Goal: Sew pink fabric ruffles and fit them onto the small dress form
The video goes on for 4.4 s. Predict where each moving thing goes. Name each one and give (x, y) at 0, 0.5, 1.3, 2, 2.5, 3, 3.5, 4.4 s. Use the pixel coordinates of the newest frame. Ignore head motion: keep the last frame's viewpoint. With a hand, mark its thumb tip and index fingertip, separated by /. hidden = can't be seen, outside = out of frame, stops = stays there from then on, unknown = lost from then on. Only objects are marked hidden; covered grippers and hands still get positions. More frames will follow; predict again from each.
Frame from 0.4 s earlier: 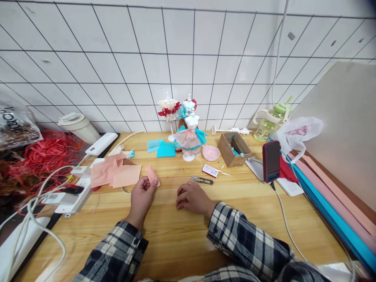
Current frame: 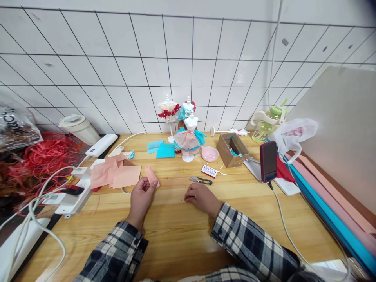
pink fabric strip: (152, 176) (153, 177) (153, 177) (153, 178) (176, 191) (179, 192) (185, 190) (181, 185)
left hand: (158, 181)/(155, 180) (158, 181)/(155, 180) (159, 182)/(156, 180) (159, 182)/(156, 181) (177, 197)/(176, 201) (184, 202)/(178, 180) (168, 189)/(169, 187) (157, 185)/(153, 180)
right hand: (187, 199)/(185, 201) (192, 199)/(191, 200) (191, 197)/(191, 198) (236, 148)/(232, 140) (180, 195)/(177, 200) (191, 198)/(185, 200) (205, 185)/(204, 188) (208, 177)/(207, 169)

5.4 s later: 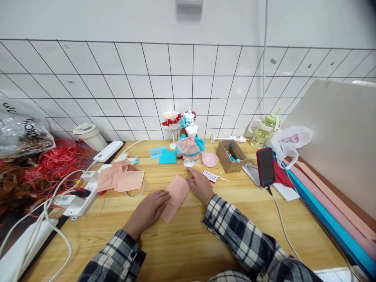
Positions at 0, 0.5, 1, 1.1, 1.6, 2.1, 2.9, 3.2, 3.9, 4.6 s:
pink fabric strip: (175, 197) (174, 198) (174, 198) (174, 198) (179, 197) (182, 185) stops
small white tape strip: (223, 179) (223, 179) (223, 179) (223, 179) (223, 179) (220, 177) (220, 175) (221, 175) (221, 174) (211, 189)
left hand: (165, 204)/(173, 197) (166, 211)/(170, 200) (168, 212)/(170, 200) (168, 213)/(169, 199) (176, 216)/(176, 200) (202, 185)/(205, 182) (220, 176)/(221, 175) (218, 176)/(221, 178) (219, 176)/(222, 174) (206, 180)/(210, 196)
right hand: (188, 178)/(186, 168) (196, 205)/(193, 199) (189, 202)/(190, 204) (190, 202)/(190, 204) (234, 146)/(232, 146) (224, 176)/(221, 173) (224, 177)/(223, 177) (223, 178)/(222, 178) (226, 176)/(223, 176) (215, 189)/(208, 182)

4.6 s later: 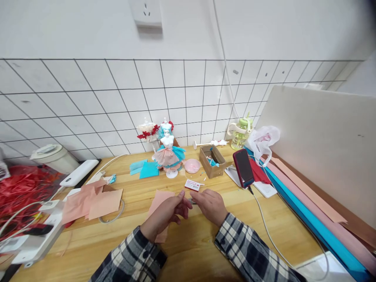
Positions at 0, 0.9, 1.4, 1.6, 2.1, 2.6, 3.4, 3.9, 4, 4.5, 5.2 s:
small white tape strip: (190, 201) (176, 207) (176, 209) (177, 202) (172, 210) (171, 214) (174, 212) (178, 213) (178, 213) (216, 161) hidden
left hand: (184, 192)/(191, 208) (173, 209)/(172, 216) (169, 208)/(170, 210) (173, 212)/(177, 212) (170, 212)/(175, 213) (170, 213)/(175, 217) (173, 214)/(176, 223) (173, 225)/(179, 226) (173, 225)/(178, 227) (170, 230)/(175, 233) (170, 234)/(172, 240)
right hand: (196, 200)/(188, 193) (183, 202)/(180, 198) (182, 204)/(183, 207) (183, 201)/(184, 204) (176, 211)/(172, 211) (173, 215)/(170, 215) (177, 213)/(174, 214) (181, 208)/(182, 210) (182, 207)/(183, 209) (221, 156)/(218, 161) (173, 228)/(168, 223)

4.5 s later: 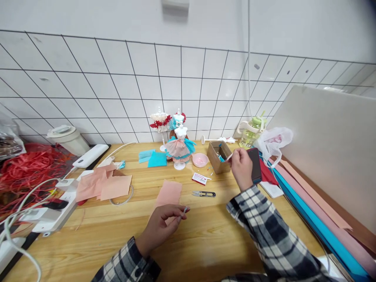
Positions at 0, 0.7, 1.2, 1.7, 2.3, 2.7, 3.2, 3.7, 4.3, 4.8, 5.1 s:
left hand: (181, 217)/(186, 220) (182, 220)/(183, 225) (176, 212)/(178, 220) (181, 209)/(183, 207) (183, 211)/(184, 206) (179, 208)/(181, 211) (186, 209)/(188, 210) (199, 205)/(199, 201) (201, 209)/(202, 205) (202, 209)/(201, 204) (199, 206)/(198, 207)
right hand: (235, 151)/(231, 157) (187, 214)/(182, 209) (184, 211)/(183, 212) (186, 208)/(184, 209) (186, 207)/(185, 208) (189, 206)/(189, 206) (188, 209)/(187, 209) (206, 187)/(204, 188) (206, 192)/(202, 184) (211, 193)/(208, 191) (211, 194)/(208, 191)

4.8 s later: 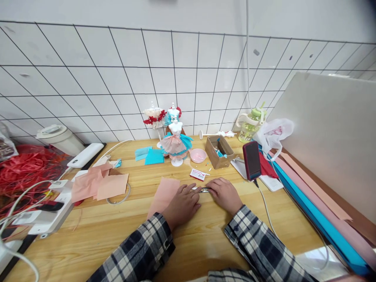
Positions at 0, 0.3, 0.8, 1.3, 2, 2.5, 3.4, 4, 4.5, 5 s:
pink fabric strip: (163, 197) (163, 197) (166, 204) (161, 192) (164, 206) (157, 213) (165, 197) (165, 198) stops
left hand: (200, 206)/(199, 201) (196, 203)/(195, 204) (169, 187)/(171, 185) (166, 216)/(169, 210) (164, 220)/(166, 217) (151, 211)/(160, 204) (168, 218)/(169, 221) (167, 217)/(169, 218) stops
right hand: (208, 189)/(206, 187) (209, 190)/(206, 187) (205, 196)/(201, 192) (177, 210)/(180, 211) (179, 209)/(173, 205) (178, 212)/(176, 206) (177, 216)/(178, 217) stops

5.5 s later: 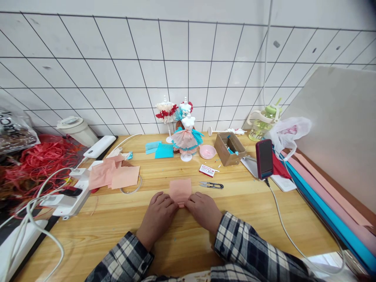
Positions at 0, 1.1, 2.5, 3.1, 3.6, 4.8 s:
pink fabric strip: (180, 193) (181, 196) (181, 204) (182, 206) (184, 205) (183, 202)
right hand: (189, 207)/(187, 208) (189, 207)/(187, 208) (188, 207)/(187, 207) (188, 207)/(188, 208) (188, 205)/(190, 206) (188, 206)/(183, 200)

